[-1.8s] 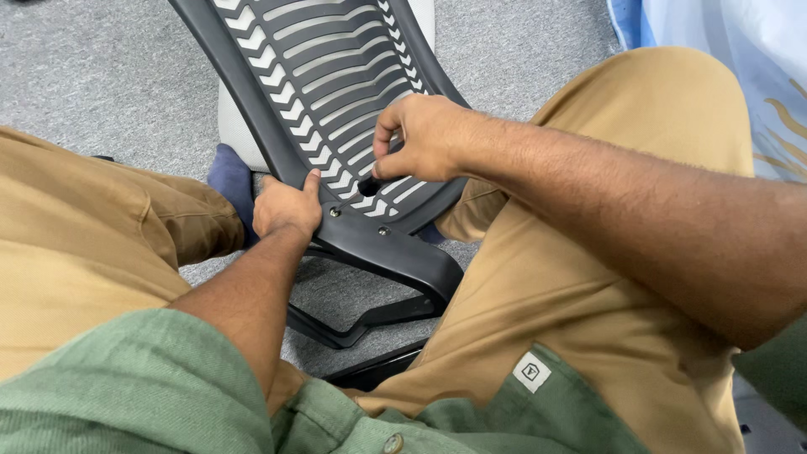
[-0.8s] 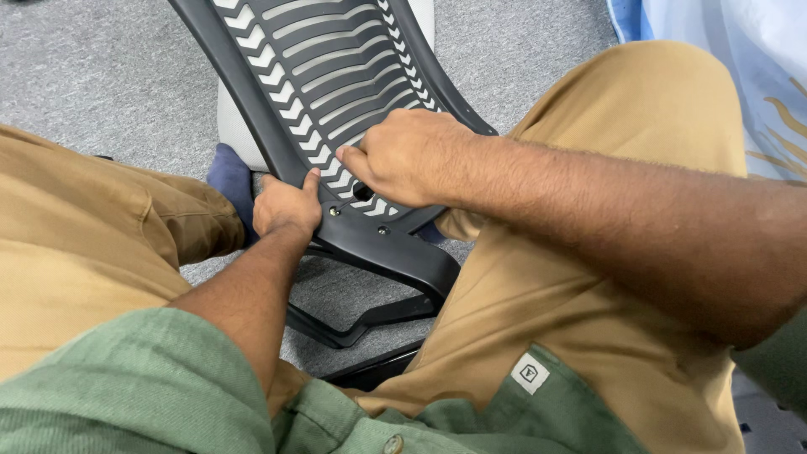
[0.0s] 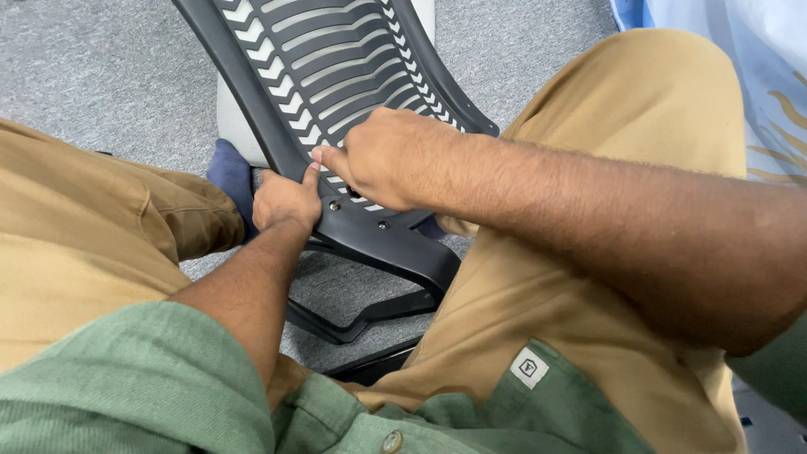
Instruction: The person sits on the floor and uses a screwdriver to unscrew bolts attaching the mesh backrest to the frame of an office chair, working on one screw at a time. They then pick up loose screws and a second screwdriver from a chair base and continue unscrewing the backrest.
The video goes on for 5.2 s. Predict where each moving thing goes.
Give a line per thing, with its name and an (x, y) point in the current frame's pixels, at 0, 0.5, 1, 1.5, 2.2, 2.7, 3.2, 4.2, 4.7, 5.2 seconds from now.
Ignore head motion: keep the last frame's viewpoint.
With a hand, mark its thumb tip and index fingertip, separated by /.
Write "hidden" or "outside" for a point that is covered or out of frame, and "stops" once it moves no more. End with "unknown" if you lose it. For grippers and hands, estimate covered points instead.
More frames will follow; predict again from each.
black-handled screwdriver: (354, 190) (356, 179) (367, 171) stops
right hand: (334, 161)/(388, 183) (367, 183)/(333, 146) (378, 142)/(385, 116) (363, 156)/(388, 134) (366, 167)/(371, 122) (361, 166)/(380, 125) (365, 173)/(390, 131) (362, 161)/(389, 132) (365, 156)/(382, 118) (367, 161)/(377, 119)

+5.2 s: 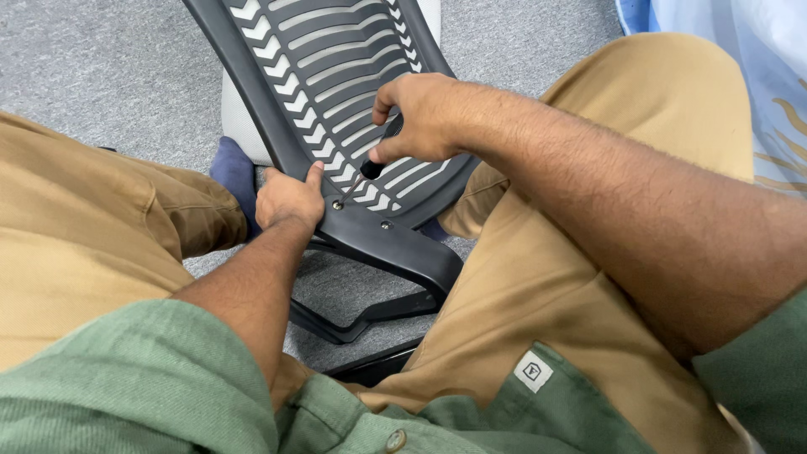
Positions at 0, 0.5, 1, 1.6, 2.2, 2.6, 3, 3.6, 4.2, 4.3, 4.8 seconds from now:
right hand: (374, 157)/(385, 115) (377, 159)/(401, 119) (378, 169)/(390, 136) (382, 171)/(389, 133) (384, 146)/(411, 121) (386, 151)/(403, 134) (377, 135)/(396, 138) (380, 135)/(398, 128) (373, 139)/(390, 123) (369, 154)/(385, 116) (375, 144)/(393, 117)

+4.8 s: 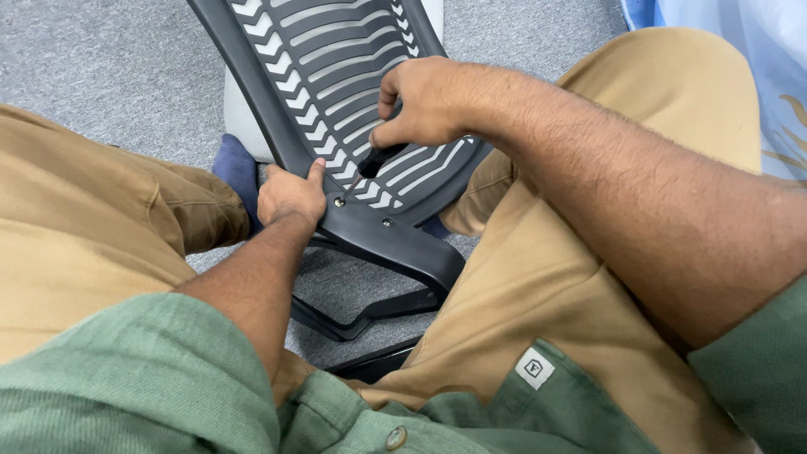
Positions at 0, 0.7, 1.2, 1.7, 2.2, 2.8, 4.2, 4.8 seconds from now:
right hand: (379, 141)/(397, 114) (387, 158)/(403, 127) (387, 134)/(409, 117) (387, 136)/(406, 127) (384, 121)/(404, 135) (370, 133)/(414, 141) (379, 139)/(408, 137) (384, 144)/(408, 116)

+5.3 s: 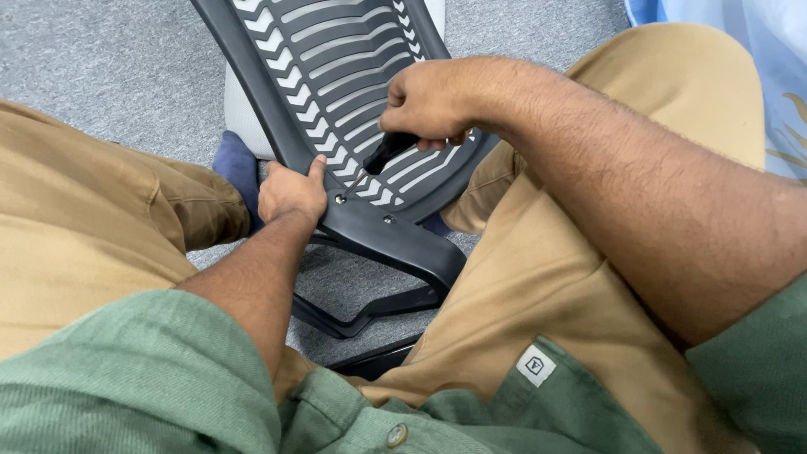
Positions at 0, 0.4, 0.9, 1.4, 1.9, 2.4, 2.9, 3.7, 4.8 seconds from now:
black-handled screwdriver: (380, 158) (378, 153) (376, 156) (379, 161) (380, 159) (381, 157) (375, 150) (366, 137) (370, 134)
right hand: (386, 119)/(403, 120) (394, 152)/(397, 119) (390, 153)/(401, 117) (389, 144)/(404, 121) (380, 125)/(403, 128) (375, 115)/(402, 122) (378, 104)/(391, 98) (374, 123)/(377, 75) (379, 85)/(400, 65)

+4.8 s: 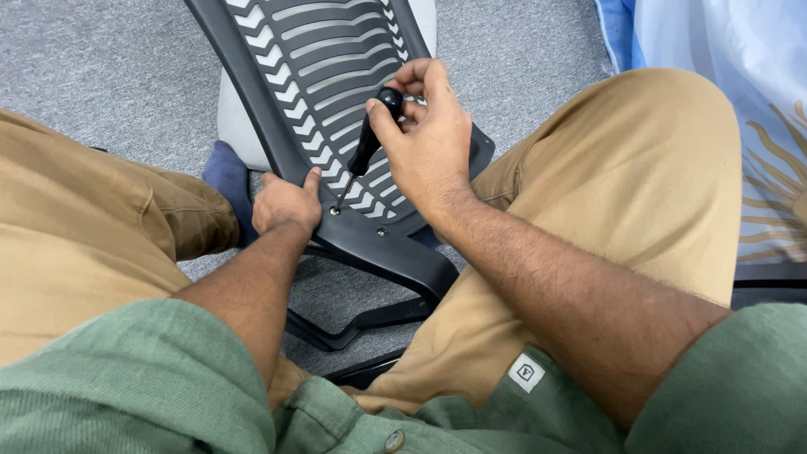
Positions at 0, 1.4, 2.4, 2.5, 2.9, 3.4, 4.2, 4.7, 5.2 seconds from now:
right hand: (376, 105)/(397, 87) (398, 87)/(407, 61) (399, 89)/(410, 67) (401, 86)/(402, 72) (409, 88)/(403, 78) (399, 84)/(399, 81) (404, 86)/(405, 75) (394, 95)/(402, 88) (387, 89)/(391, 91)

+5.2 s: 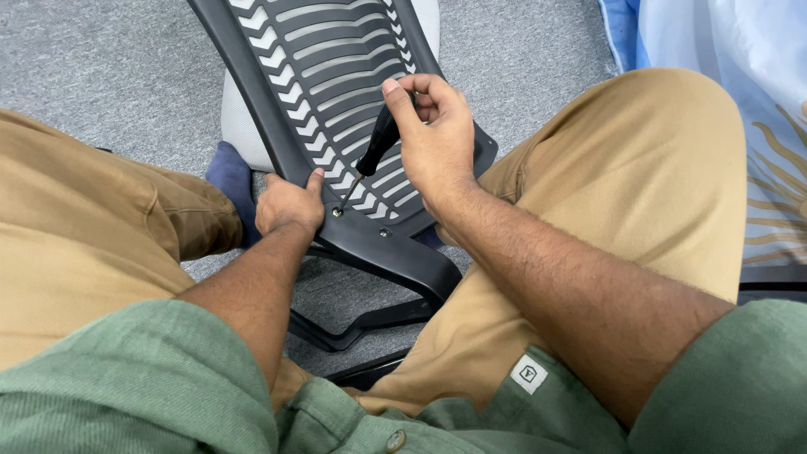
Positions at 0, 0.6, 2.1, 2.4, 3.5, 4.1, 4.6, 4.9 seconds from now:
right hand: (390, 92)/(394, 94) (400, 91)/(413, 75) (417, 95)/(413, 75) (399, 96)/(408, 89) (415, 89)/(419, 80) (415, 98)/(431, 80) (403, 97)/(425, 80) (404, 95)/(405, 89)

